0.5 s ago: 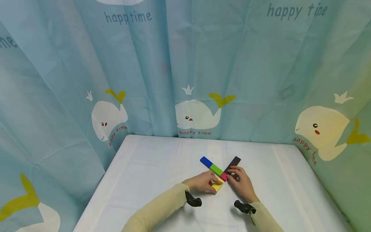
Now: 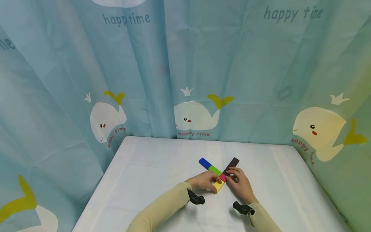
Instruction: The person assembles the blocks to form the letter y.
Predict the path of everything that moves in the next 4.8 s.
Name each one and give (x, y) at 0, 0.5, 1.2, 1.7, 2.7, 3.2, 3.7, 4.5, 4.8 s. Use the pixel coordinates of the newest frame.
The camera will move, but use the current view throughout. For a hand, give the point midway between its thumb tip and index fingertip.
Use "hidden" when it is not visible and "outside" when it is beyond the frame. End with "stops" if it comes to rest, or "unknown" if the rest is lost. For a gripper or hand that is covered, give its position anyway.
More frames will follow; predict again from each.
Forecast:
green block: hidden hidden hidden hidden (180, 202) (185, 199) (202, 200) (208, 199) (208, 199)
left hand: (226, 188) (226, 187) (226, 187) (226, 187) (197, 191) (194, 199) (209, 200) (214, 199) (215, 200)

